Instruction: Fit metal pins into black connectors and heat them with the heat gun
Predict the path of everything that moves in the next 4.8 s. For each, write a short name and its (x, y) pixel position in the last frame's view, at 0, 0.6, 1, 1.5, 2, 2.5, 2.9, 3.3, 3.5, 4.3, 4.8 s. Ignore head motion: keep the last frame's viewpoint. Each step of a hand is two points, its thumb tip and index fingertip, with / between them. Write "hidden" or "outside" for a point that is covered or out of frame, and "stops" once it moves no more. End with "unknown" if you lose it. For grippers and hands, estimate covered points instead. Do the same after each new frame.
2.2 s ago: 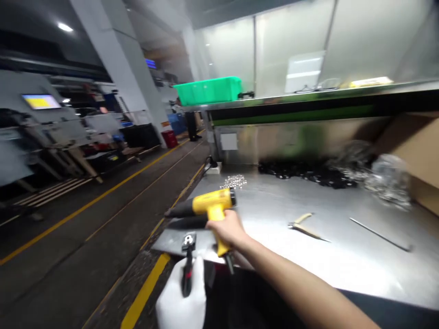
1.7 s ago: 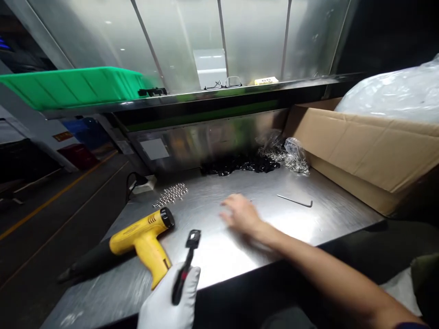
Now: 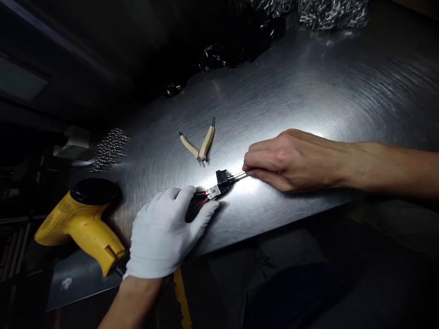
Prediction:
red and black pliers: (204, 196) (208, 195) (211, 195) (213, 196) (214, 195) (219, 195) (214, 198) (209, 201) (211, 201) (204, 208) (216, 197)
black connector: (224, 179) (225, 175) (225, 175) (225, 174) (226, 172) (227, 173) (228, 177) (228, 184) (230, 183) (213, 185) (220, 179)
metal hex key: (242, 175) (243, 172) (244, 174) (244, 175) (245, 177) (246, 178) (248, 180) (250, 191) (249, 189) (161, 151) hidden
small metal pin: (232, 178) (232, 173) (232, 174) (233, 172) (234, 172) (239, 178) (242, 180) (243, 193) (242, 192) (156, 154) hidden
left hand: (212, 203)/(195, 196) (217, 201)/(199, 209) (218, 201)/(201, 212) (221, 201)/(202, 213) (222, 200)/(202, 212) (227, 200)/(207, 213) (222, 203)/(202, 214) (218, 206)/(196, 208) (218, 206)/(198, 208) (205, 213)/(199, 215) (213, 206)/(208, 201)
right hand: (252, 170)/(257, 177) (252, 167)/(261, 175) (261, 165)/(265, 179) (255, 169)/(261, 181) (263, 172)/(258, 183) (264, 177)/(257, 184) (257, 176)/(264, 182) (257, 185)/(263, 187) (255, 186)/(265, 187) (161, 154)/(173, 153) (108, 158)/(105, 148)

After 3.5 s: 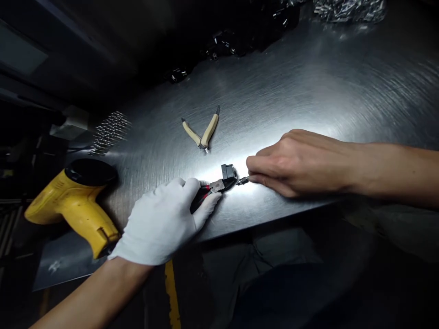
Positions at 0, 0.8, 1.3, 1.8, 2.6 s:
red and black pliers: (209, 190) (201, 196) (214, 187) (194, 193) (207, 211)
black connector: (229, 174) (213, 173) (219, 168) (197, 171) (230, 174)
metal hex key: (249, 178) (158, 135) hidden hidden (319, 88)
small metal pin: (242, 181) (155, 137) hidden hidden hidden
left hand: (216, 195)/(194, 197) (202, 200)/(195, 203) (210, 196)/(205, 191) (189, 207)/(191, 200) (205, 226)/(208, 229)
right hand: (256, 175)/(265, 178) (161, 138)/(173, 139) (106, 140)/(104, 130) unknown

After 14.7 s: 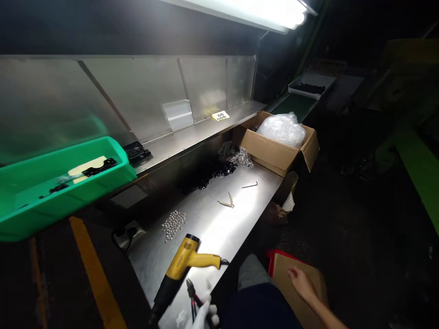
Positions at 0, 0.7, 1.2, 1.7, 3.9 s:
red and black pliers: hidden hidden (235, 211) (232, 220) (235, 225)
black connector: hidden (230, 170) (235, 186) (236, 203) hidden
right hand: (284, 266)/(284, 264) (229, 172)/(229, 170) (235, 186)/(234, 187) (238, 203)/(235, 203) unknown

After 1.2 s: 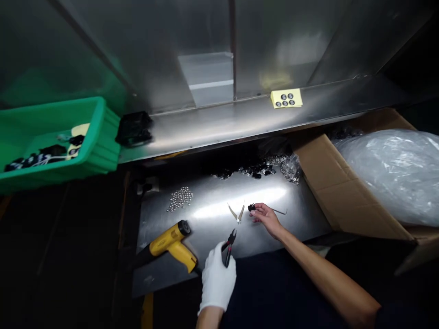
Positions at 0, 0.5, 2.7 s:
red and black pliers: (228, 247) (216, 261) (216, 267)
black connector: (252, 207) (233, 245) hidden
left hand: (226, 257)/(223, 243) (208, 273)/(206, 253) (218, 278)/(223, 285)
right hand: (251, 210)/(250, 207) (234, 250)/(232, 242) unknown

